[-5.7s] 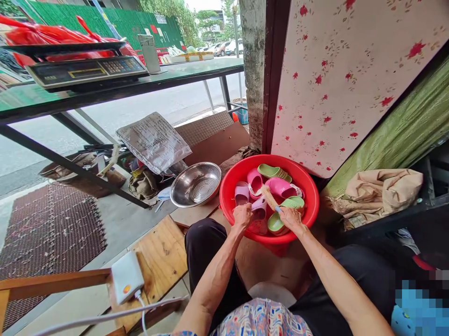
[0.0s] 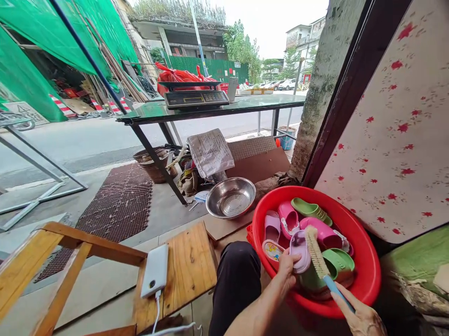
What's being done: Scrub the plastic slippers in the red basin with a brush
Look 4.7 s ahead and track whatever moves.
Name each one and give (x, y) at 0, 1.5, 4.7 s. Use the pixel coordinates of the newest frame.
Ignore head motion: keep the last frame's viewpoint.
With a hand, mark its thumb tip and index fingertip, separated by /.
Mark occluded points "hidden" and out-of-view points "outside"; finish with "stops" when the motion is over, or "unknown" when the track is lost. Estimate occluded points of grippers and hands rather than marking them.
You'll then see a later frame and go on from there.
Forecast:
wooden scrub brush with blue handle: (319, 261) (336, 240) (327, 281)
lilac plastic slipper: (300, 250) (314, 255) (322, 248)
left hand: (303, 255)/(297, 246) (306, 269)/(304, 247) (321, 276)/(311, 248)
right hand: (338, 300)/(327, 284) (351, 260)/(348, 256) (326, 295)/(316, 296)

